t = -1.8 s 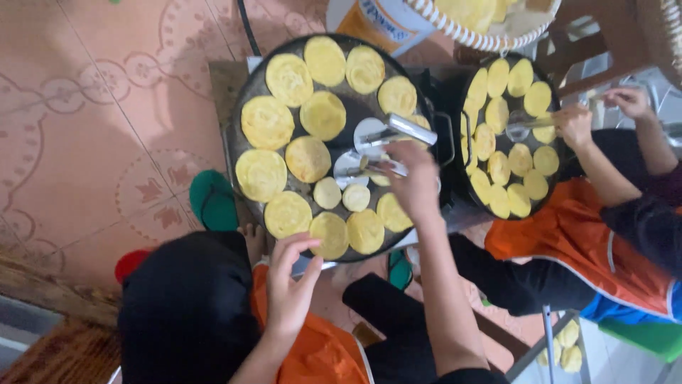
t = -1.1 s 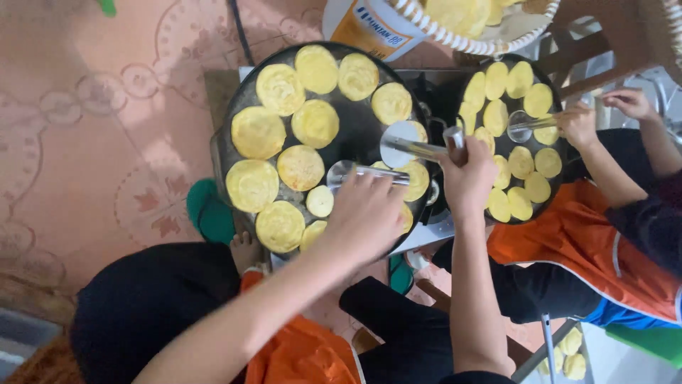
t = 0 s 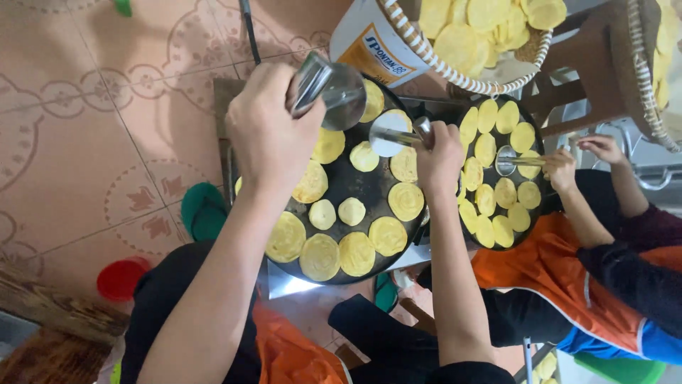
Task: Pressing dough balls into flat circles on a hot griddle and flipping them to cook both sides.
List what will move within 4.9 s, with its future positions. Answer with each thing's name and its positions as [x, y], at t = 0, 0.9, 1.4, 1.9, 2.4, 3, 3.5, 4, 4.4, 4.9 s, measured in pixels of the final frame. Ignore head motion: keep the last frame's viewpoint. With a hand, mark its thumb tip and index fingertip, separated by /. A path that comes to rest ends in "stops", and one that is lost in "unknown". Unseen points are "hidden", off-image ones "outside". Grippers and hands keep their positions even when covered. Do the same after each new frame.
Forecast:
steel dough press: [328, 91] [325, 84] [327, 85] [332, 86] [331, 84] [337, 87] [379, 172] [401, 162] [394, 162] [394, 159]
steel dough press: [405, 135] [373, 152] [376, 149] [375, 148] [375, 145] [376, 150] [380, 145] [390, 215] [397, 197] [390, 195]
left hand: [306, 88]/[291, 112] [306, 82]/[290, 101] [304, 87]/[292, 101] [311, 89]/[292, 105] [312, 89]/[293, 99] [322, 90]/[304, 94] [409, 207]/[405, 188] [398, 159]/[393, 154] [386, 149]/[382, 144] [379, 143]/[377, 138]
right hand: [418, 143]/[426, 142] [387, 152]/[394, 147] [391, 146]/[401, 143] [390, 141]/[399, 136] [389, 139]/[403, 134] [391, 148]/[403, 138] [407, 174]/[405, 180] [401, 218]/[409, 213] [400, 201]/[409, 199] [393, 196]/[402, 192]

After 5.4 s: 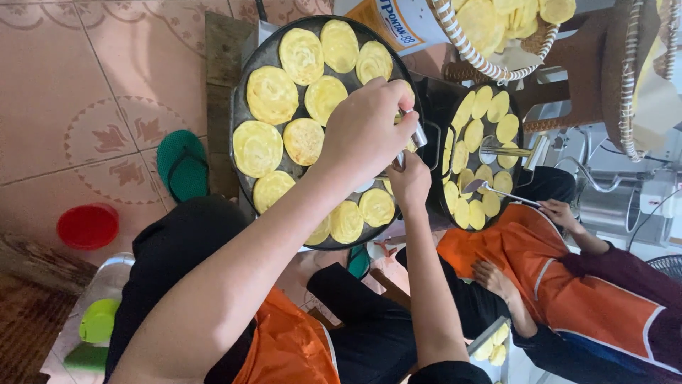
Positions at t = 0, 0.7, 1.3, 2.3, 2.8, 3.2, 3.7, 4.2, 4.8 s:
steel dough press: [416, 132] [419, 131] [417, 133] [408, 126] [403, 147] [403, 147] [372, 134] [384, 132] [384, 133]
steel dough press: [390, 169] [398, 163] [406, 160] [383, 175] stops
wooden-handled metal spatula: hidden hidden hidden hidden outside outside [370, 315] [406, 186] [394, 195]
left hand: [414, 115]/[408, 111] [416, 119]/[410, 118] [413, 119]/[407, 116] [414, 134]/[406, 131] [398, 181]/[394, 165] [385, 152]/[387, 139] [376, 129]/[384, 119] [378, 122]/[388, 126] [373, 120]/[384, 127]
right hand: [393, 169]/[398, 169] [399, 161]/[404, 164] [401, 159]/[411, 164] [445, 204]/[449, 212] outside unknown

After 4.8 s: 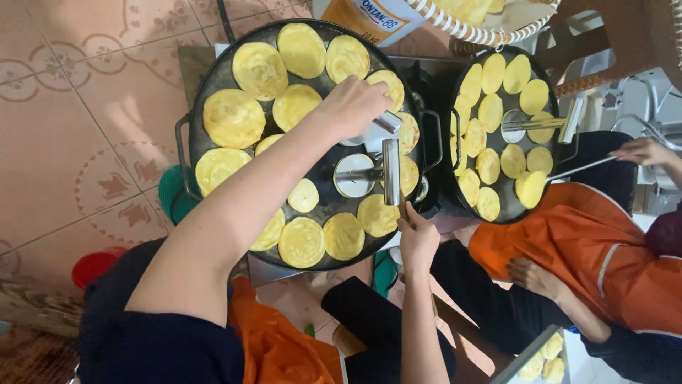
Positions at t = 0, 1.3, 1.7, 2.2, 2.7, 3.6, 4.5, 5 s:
steel dough press: [373, 124] [228, 171] [238, 170] [240, 162] [311, 186] [324, 176] [327, 182] [338, 175]
wooden-handled metal spatula: [396, 192] [395, 225] [381, 243] [355, 256] [391, 271] [426, 304] [411, 294] [406, 294]
small yellow dough round: [303, 195] [303, 195] [303, 195] [322, 201] [339, 221] hidden hidden hidden
left hand: [360, 112]/[372, 117] [190, 181]/[169, 200] [196, 181]/[177, 199] [205, 176]/[184, 195] [319, 191]/[309, 182] [344, 179]/[341, 170] [346, 188]/[344, 175] [385, 224]/[394, 188]
right hand: [401, 222]/[408, 202] [429, 273]/[417, 252] [398, 265]/[401, 254] [383, 291]/[373, 278] [389, 318]/[396, 301] [402, 354]/[413, 337] [396, 347]/[407, 331] [399, 349]/[409, 329]

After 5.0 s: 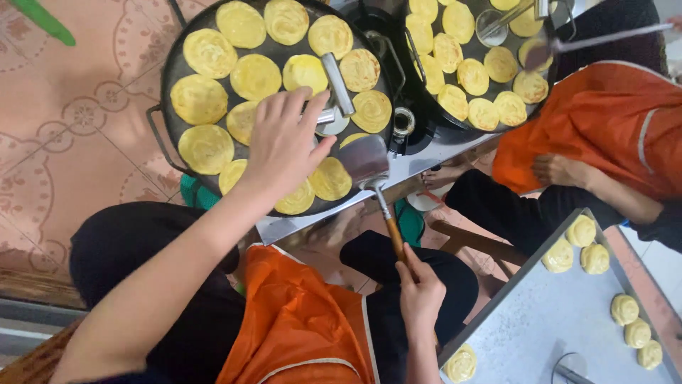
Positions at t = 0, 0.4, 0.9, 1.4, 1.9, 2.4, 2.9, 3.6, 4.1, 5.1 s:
wooden-handled metal spatula: [383, 203] [368, 211] [360, 203] [366, 198] [367, 193] [363, 205] [338, 211] [303, 207] [309, 197] [301, 41]
yellow dough round: [295, 196] [295, 196] [295, 196] [295, 196] [295, 196] [295, 196] [276, 185] [260, 174] [275, 155] hidden
yellow dough round: [237, 178] [237, 178] [237, 178] [237, 178] [237, 178] [237, 178] [237, 178] [236, 185] [255, 173] hidden
left hand: [330, 135]/[320, 94] [192, 107]/[181, 102] [230, 115]/[223, 110] [231, 120]/[224, 113] [231, 121]/[224, 116] [228, 121]/[222, 115] [222, 120]/[215, 115] [184, 113]/[177, 108] [145, 116]/[137, 112] [132, 111]/[128, 110]
right hand: [402, 264]/[408, 243] [392, 248]/[392, 230] [399, 232]/[394, 217] [400, 229]/[399, 215] [404, 221]/[399, 208] [403, 237]/[397, 222] [375, 255]/[372, 234] [335, 234]/[332, 220] [338, 222]/[337, 206] [350, 118]/[352, 106]

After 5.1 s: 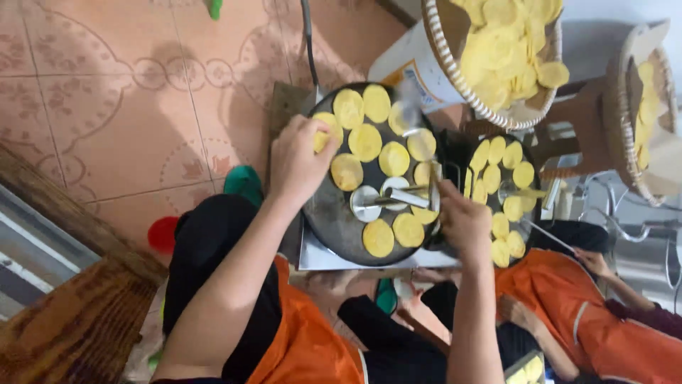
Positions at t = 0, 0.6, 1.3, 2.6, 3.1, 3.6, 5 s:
wooden-handled metal spatula: [424, 149] [395, 155] [429, 142] [341, 215] [355, 212] [344, 193] [362, 151]
yellow dough round: [364, 142] [364, 142] [364, 142] [364, 142] [364, 142] [332, 129] [340, 118]
browned dough round: [346, 172] [346, 172] [346, 172] [329, 168] hidden hidden [324, 147]
left hand: [334, 143]/[327, 138] [335, 142]/[331, 136] [340, 145]/[337, 140] [355, 156]/[349, 149] [353, 156]/[348, 150] [347, 150]/[346, 145] [350, 148]/[348, 144]
right hand: [430, 215]/[432, 207] [426, 201]/[415, 193] [479, 186]/[476, 204] [359, 245]/[351, 226] [365, 239]/[357, 218] [349, 249]/[352, 225] [360, 208]/[366, 183]

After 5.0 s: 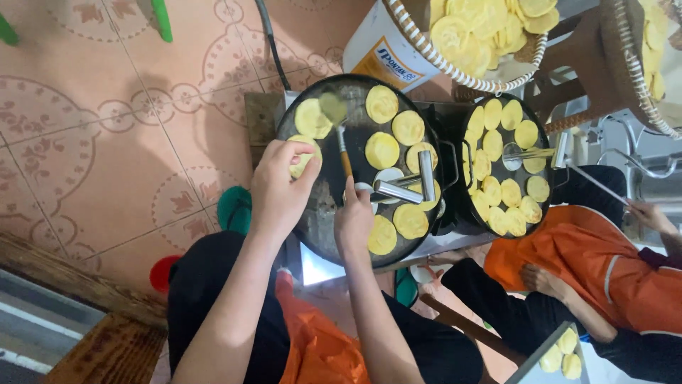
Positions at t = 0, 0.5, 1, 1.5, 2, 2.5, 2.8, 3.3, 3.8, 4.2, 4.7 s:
steel dough press: [382, 193] [382, 193] [382, 193] [382, 193] [382, 193] [392, 200] [358, 208] [327, 204] [332, 193] [275, 133] [283, 139]
wooden-handled metal spatula: [342, 147] [343, 182] [408, 280] [356, 263] [477, 138] [436, 313] [392, 263] [373, 253] [358, 249] [338, 237] [340, 237]
yellow dough round: [380, 235] [380, 235] [363, 240] [322, 219] [444, 79] hidden hidden hidden hidden hidden hidden
small yellow dough round: hidden hidden hidden hidden hidden hidden hidden hidden [367, 240] [346, 211] [325, 223]
left hand: [316, 160]/[313, 155] [308, 155]/[306, 148] [367, 180]/[365, 174] [342, 175]/[336, 167] [343, 168]/[339, 162] [387, 197]/[391, 194] [361, 205]/[357, 194] [327, 203]/[322, 193] [322, 190]/[312, 187] [244, 166]/[227, 177] [249, 150]/[237, 164]
right hand: [352, 208]/[353, 180] [362, 237]/[358, 213] [434, 338]/[428, 313] [382, 298]/[377, 282] [519, 217]/[515, 193] outside/[465, 357] [399, 315]/[402, 297] [384, 301]/[385, 281] [387, 296]/[380, 276] [360, 285]/[357, 264] [362, 289]/[360, 273]

